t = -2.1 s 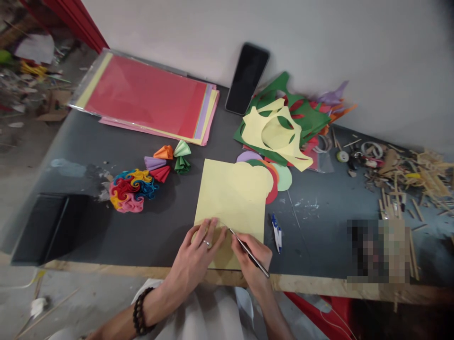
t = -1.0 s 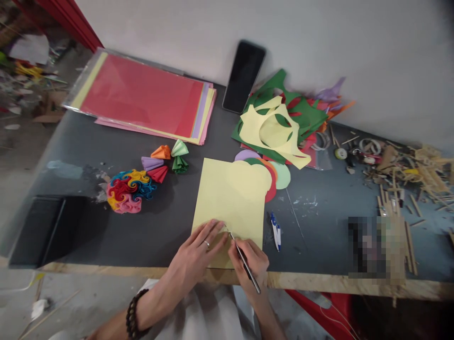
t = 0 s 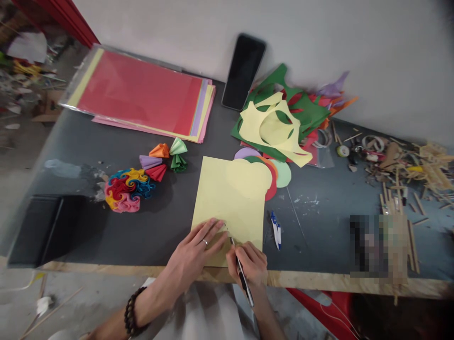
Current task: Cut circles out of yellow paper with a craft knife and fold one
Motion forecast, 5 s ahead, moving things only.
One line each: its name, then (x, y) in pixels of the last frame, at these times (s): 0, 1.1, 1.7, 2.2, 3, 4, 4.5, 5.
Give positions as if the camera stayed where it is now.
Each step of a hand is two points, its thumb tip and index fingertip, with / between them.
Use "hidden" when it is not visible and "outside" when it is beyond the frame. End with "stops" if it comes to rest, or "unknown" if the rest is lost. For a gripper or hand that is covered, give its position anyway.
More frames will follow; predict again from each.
yellow paper sheet: (228, 211) (228, 211) (220, 214) (222, 214) (224, 213) (196, 224) stops
craft knife: (242, 272) (243, 288) (243, 250) (243, 254) (263, 255) (271, 241) (265, 240) (264, 244)
left hand: (210, 252)/(229, 236) (207, 252)/(228, 238) (210, 259)/(226, 240) (215, 259)/(227, 240) (228, 277)/(240, 263) (226, 250)/(239, 232) stops
right hand: (236, 245)/(235, 263) (236, 257)/(232, 263) (240, 234)/(245, 223) (241, 241)/(243, 233) (256, 237)/(255, 235) (247, 230)/(244, 228) stops

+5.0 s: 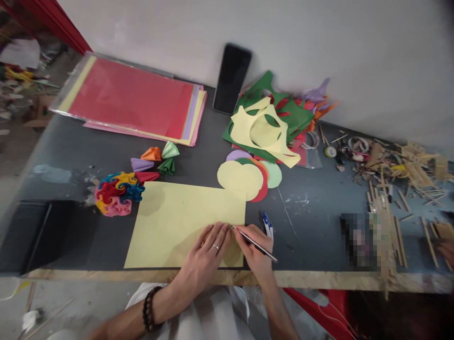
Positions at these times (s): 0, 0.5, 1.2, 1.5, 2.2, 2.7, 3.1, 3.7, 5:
craft knife: (255, 244) (255, 245) (259, 252) (258, 256) (257, 256) (258, 257) (258, 263) (256, 271) (257, 270)
left hand: (217, 250)/(230, 232) (218, 250)/(230, 232) (219, 250)/(232, 233) (219, 251)/(233, 234) (219, 252)/(233, 236) (220, 251)/(233, 235) (220, 251)/(234, 235) (221, 253)/(236, 239) (220, 253)/(238, 239)
right hand: (238, 232)/(232, 230) (239, 234)/(233, 230) (242, 239)/(236, 234) (242, 242)/(238, 237) (243, 242)/(239, 234) (242, 241)/(238, 236) (243, 245)/(239, 240) stops

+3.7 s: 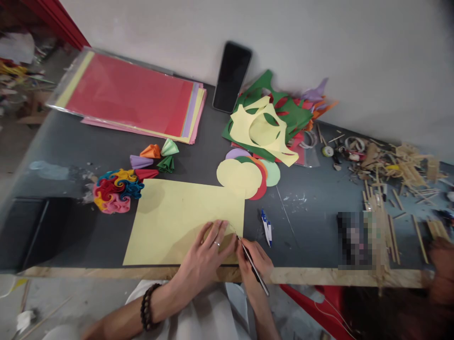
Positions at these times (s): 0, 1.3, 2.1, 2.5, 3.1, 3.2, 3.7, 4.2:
yellow paper sheet: (187, 223) (187, 224) (187, 222) (187, 226) (187, 226) (186, 228) (188, 227) (196, 231)
craft knife: (255, 267) (255, 266) (256, 276) (250, 264) (248, 258) (247, 258) (260, 277) (271, 287)
yellow paper circle: hidden hidden (223, 240) (222, 243) (222, 241) (222, 241) (226, 242) (233, 253)
left hand: (220, 251)/(235, 236) (219, 250)/(237, 236) (217, 254)/(231, 242) (219, 255)/(235, 243) (218, 253)/(236, 240) (218, 253)/(235, 240) (214, 254)/(236, 244) (211, 241)/(226, 224)
right hand: (240, 245)/(236, 237) (241, 245)/(237, 240) (245, 250)/(243, 235) (245, 244)/(240, 234) (244, 240)/(239, 233) (245, 240)/(239, 233) (245, 252)/(247, 253) (245, 259)/(258, 268)

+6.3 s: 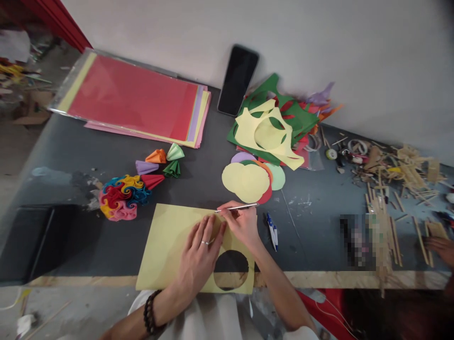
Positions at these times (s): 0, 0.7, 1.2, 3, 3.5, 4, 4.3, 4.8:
craft knife: (238, 208) (239, 212) (245, 216) hidden hidden (250, 253) stops
left hand: (215, 244)/(224, 226) (214, 244)/(225, 225) (216, 243)/(226, 224) (206, 236)/(228, 220) (206, 237)/(227, 221) (213, 240)/(229, 224) (214, 244)/(232, 227) (214, 244)/(231, 229)
right hand: (220, 208)/(218, 212) (223, 211)/(218, 212) (228, 213)/(224, 213) unknown

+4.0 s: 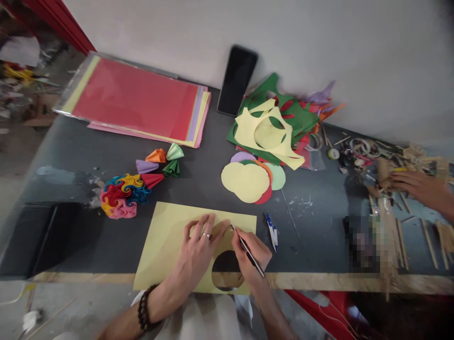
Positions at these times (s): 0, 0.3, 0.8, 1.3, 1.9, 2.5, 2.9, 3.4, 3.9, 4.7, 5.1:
yellow paper sheet: (197, 247) (197, 249) (197, 248) (197, 248) (198, 248) (197, 248) (199, 255) (194, 266) (207, 251) (224, 238) (222, 238)
craft knife: (248, 252) (251, 252) (249, 252) (248, 253) (246, 259) (242, 273) (256, 257) (240, 255) (236, 229) (239, 216) (241, 211)
left hand: (212, 239)/(228, 224) (212, 244)/(231, 227) (213, 243)/(229, 228) (212, 242)/(229, 229) (208, 242)/(229, 229) (212, 242)/(228, 229) (200, 249)/(223, 232) (206, 254)/(220, 236) (198, 245)/(215, 223) (200, 239)/(217, 221) (197, 237)/(214, 223)
right hand: (237, 234)/(233, 230) (238, 235)/(235, 229) (237, 235)/(231, 230) (238, 236)/(233, 230) (239, 237)/(233, 238) (236, 242)/(232, 247) (248, 237)/(246, 224) (232, 235)/(230, 228) (229, 214)/(222, 213) (220, 208)/(219, 209) (222, 208)/(222, 207)

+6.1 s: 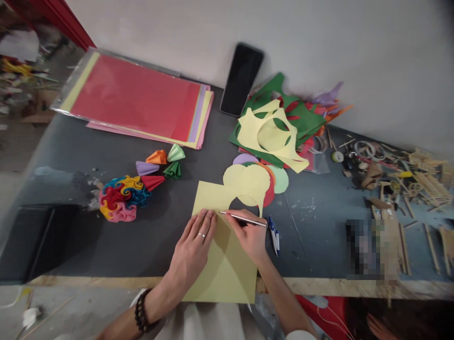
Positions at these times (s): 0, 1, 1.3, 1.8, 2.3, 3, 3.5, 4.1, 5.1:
yellow paper sheet: (223, 241) (224, 241) (223, 241) (223, 241) (223, 241) (223, 242) (223, 249) stops
craft knife: (243, 219) (247, 237) (247, 243) (246, 252) (241, 261) (252, 263) (235, 255) (238, 241) (231, 226)
left hand: (200, 238)/(218, 215) (199, 239)/(221, 218) (199, 239)/(222, 219) (204, 238)/(226, 220) (206, 238)/(227, 221) (202, 241)/(222, 223) (206, 255)/(222, 233) (199, 257)/(222, 235) (204, 259)/(219, 236)
right hand: (229, 216)/(224, 213) (232, 225)/(230, 222) (234, 229)/(228, 226) (234, 235)/(231, 235) (233, 237)/(230, 241) (240, 238)/(237, 228) (229, 237)/(225, 235) (229, 228)/(226, 222) (221, 215)/(222, 214)

